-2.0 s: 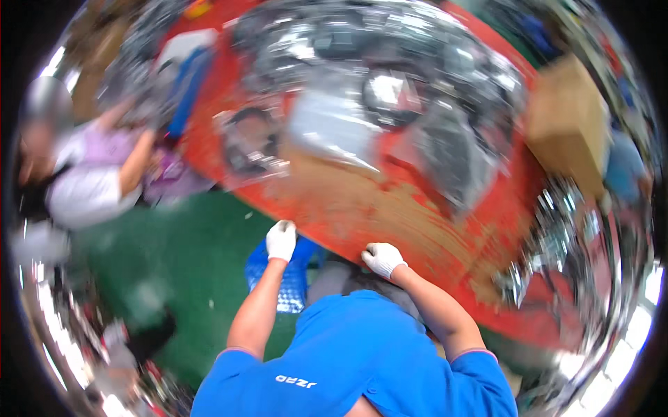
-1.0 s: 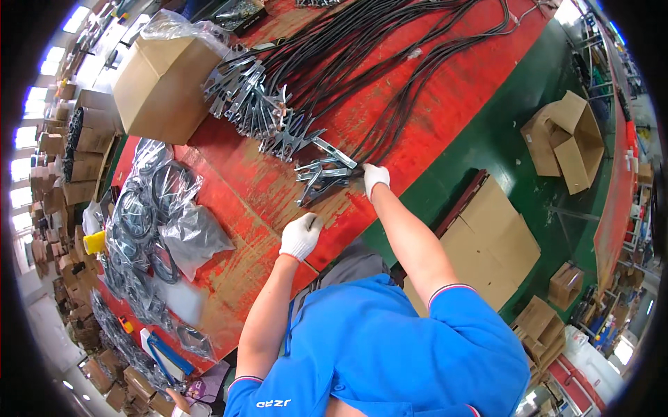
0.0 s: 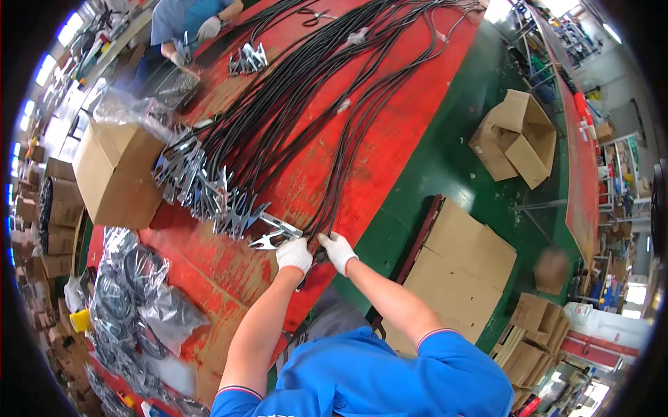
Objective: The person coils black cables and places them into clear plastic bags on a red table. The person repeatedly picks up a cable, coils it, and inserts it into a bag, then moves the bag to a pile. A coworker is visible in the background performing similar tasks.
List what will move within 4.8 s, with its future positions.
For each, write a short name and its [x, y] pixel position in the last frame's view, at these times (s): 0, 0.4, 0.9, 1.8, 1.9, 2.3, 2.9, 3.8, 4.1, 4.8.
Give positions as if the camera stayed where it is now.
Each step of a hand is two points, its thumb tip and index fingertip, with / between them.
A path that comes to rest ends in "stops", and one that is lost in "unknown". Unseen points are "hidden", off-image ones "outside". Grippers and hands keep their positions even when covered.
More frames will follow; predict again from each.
black cable with metal clamp: [353, 130] [369, 129] [226, 328] [208, 413] [213, 413] outside outside outside outside outside
left hand: [308, 248]/[303, 247] [299, 247]/[299, 249] [227, 345]/[235, 353] outside outside outside outside [198, 406]/[208, 406] [199, 409]/[217, 409] outside
right hand: [320, 234]/[316, 237] [307, 236]/[315, 243] [267, 282]/[268, 270] [200, 325]/[194, 323] [196, 313]/[191, 311] [212, 338]/[212, 337] [227, 397]/[228, 393] [204, 409]/[201, 404] [207, 408]/[208, 402] [240, 402]/[241, 400]

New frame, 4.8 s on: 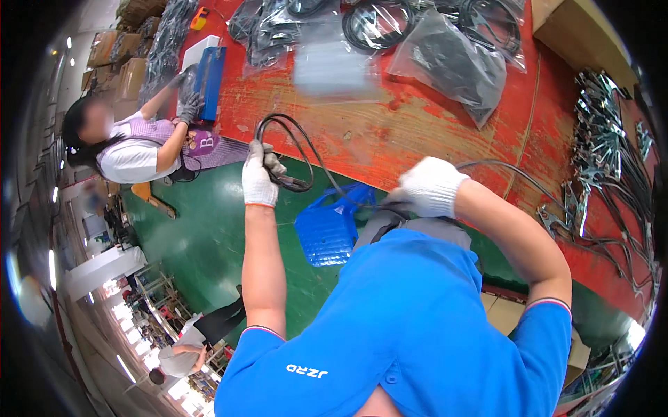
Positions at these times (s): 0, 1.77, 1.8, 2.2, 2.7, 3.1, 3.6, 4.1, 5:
black cable with metal clamp: [297, 156] [341, 167] [344, 169] [387, 192] [311, 178] [343, 183] [384, 208] [372, 146] [385, 134]
left hand: [251, 141]/[266, 149] [313, 143]/[319, 162] [319, 144]/[325, 163] [343, 153]/[358, 184] [248, 162]/[259, 174] [322, 156]/[325, 172] [370, 172]/[386, 178] [406, 185]/[391, 181] [379, 137]/[359, 110]
right hand: [407, 204]/[404, 201] [390, 204]/[394, 197] [388, 200]/[391, 194] [365, 149]/[359, 136] [474, 170]/[471, 161] [423, 213]/[423, 209] [377, 221]/[378, 213] [394, 137]/[395, 140] [409, 153]/[428, 136]

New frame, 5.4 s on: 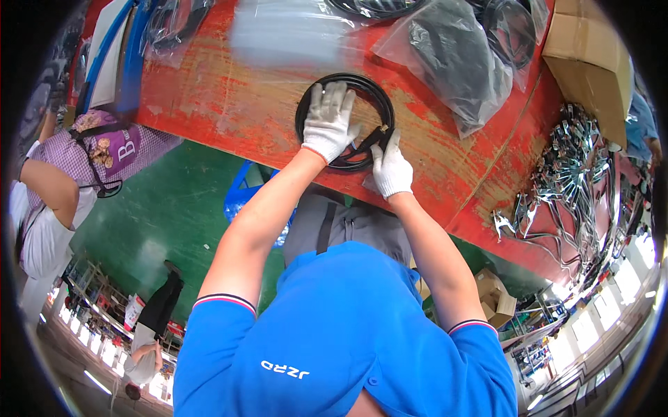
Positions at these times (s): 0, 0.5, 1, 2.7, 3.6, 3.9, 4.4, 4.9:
black cable with metal clamp: [345, 121] [341, 134] [332, 140] [327, 136] stops
clear plastic bag: hidden hidden [289, 35] [295, 20] [292, 28] [299, 33] [325, 59] [320, 74]
left hand: [358, 126]/[352, 92] [335, 123]/[303, 101] [302, 106]/[293, 99] [294, 73]/[293, 72] [312, 60]/[308, 62] [319, 76]/[309, 63] [289, 90]/[281, 90] [298, 111]/[292, 114]
right hand: [374, 147]/[400, 130] [366, 155]/[387, 133] [369, 155]/[384, 136] [315, 77]/[312, 75] [337, 67]/[337, 50] [358, 68]/[356, 61] [382, 86]/[391, 95] [359, 115]/[363, 123]

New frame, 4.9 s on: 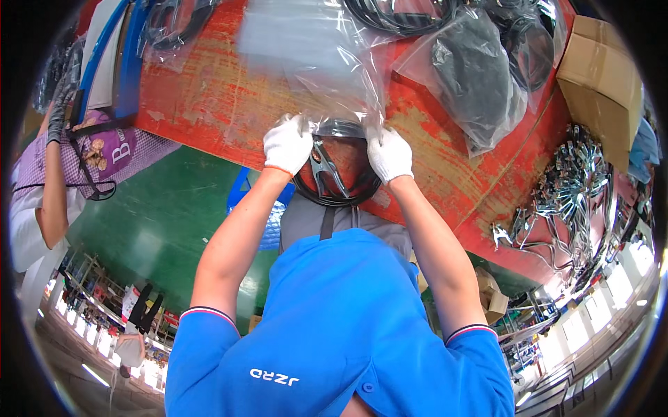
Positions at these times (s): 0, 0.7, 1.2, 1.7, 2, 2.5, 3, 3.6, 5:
black cable with metal clamp: [337, 164] [338, 164] [336, 167] [333, 164] [331, 163] [331, 163] [338, 158] [276, 134] [193, 71]
clear plastic bag: [334, 85] [347, 93] [340, 110] [336, 111] [331, 115] [330, 124] [336, 143] [277, 127] [193, 75]
left hand: [307, 122]/[300, 124] [295, 119]/[294, 123] [288, 142]/[284, 140] [285, 150]/[283, 150] [282, 158]/[278, 158] [285, 174]/[281, 175] [299, 199]/[295, 201] [177, 170]/[192, 180] [420, 153]/[413, 153]
right hand: [372, 130]/[374, 137] [391, 134]/[384, 132] [387, 144]/[388, 145] [383, 150]/[387, 155] [379, 153]/[384, 157] [380, 163]/[382, 171] [385, 192]/[386, 196] [329, 90]/[338, 116] [483, 236]/[479, 232]

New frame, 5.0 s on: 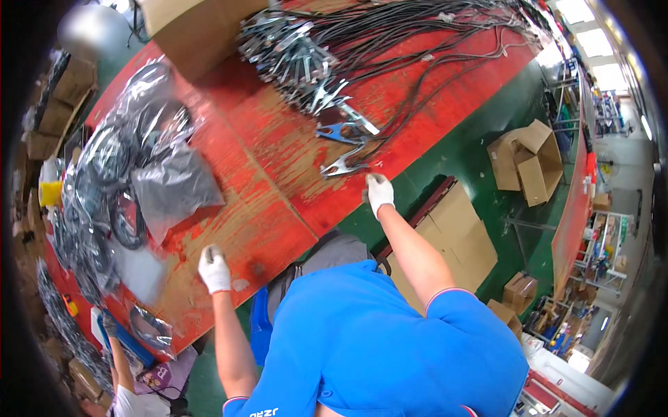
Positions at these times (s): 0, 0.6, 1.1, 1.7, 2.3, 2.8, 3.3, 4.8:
black cable with metal clamp: [415, 94] [434, 78] [431, 93] [200, 189] [171, 284] [189, 282] [172, 285] [189, 323]
left hand: [214, 246]/[218, 248] [359, 153]/[351, 147] [378, 141]/[375, 163] [183, 234]/[198, 249] [180, 309]/[172, 302] [211, 317]/[211, 304] [198, 329]/[194, 323] [164, 320]/[181, 320]
right hand: [367, 174]/[365, 176] [375, 151]/[373, 157] [391, 159]/[390, 158] [220, 174]/[220, 167] [171, 272]/[180, 258] [178, 260]/[181, 247] [175, 235]/[181, 233] [171, 313]/[172, 305]

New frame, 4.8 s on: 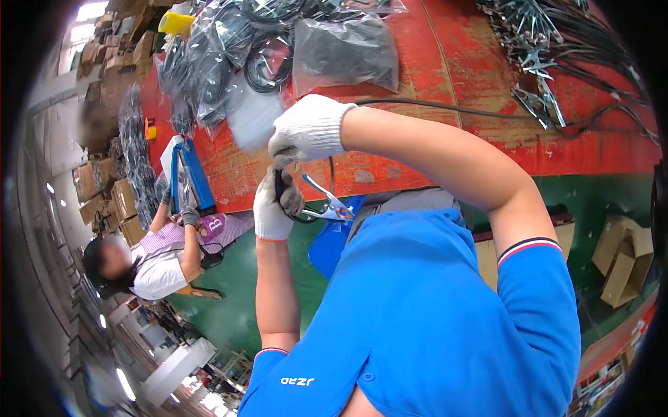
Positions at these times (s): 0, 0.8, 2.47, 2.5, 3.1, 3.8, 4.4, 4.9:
black cable with metal clamp: [324, 177] [247, 184] [256, 193] [260, 190] [337, 197] [302, 191] [317, 173] [320, 153]
left hand: [267, 167]/[287, 176] [193, 202]/[205, 202] [219, 187]/[235, 195] [226, 182]/[243, 191] [287, 182]/[313, 199] [287, 176]/[299, 190] [323, 171]/[326, 183] [356, 181]/[342, 177]
right hand: [285, 161]/[291, 154] [441, 117]/[434, 109] [419, 179]/[414, 172] [406, 194]/[401, 186] [308, 150]/[303, 142] [368, 197]/[370, 192] [326, 171]/[327, 172] [343, 152]/[363, 143]

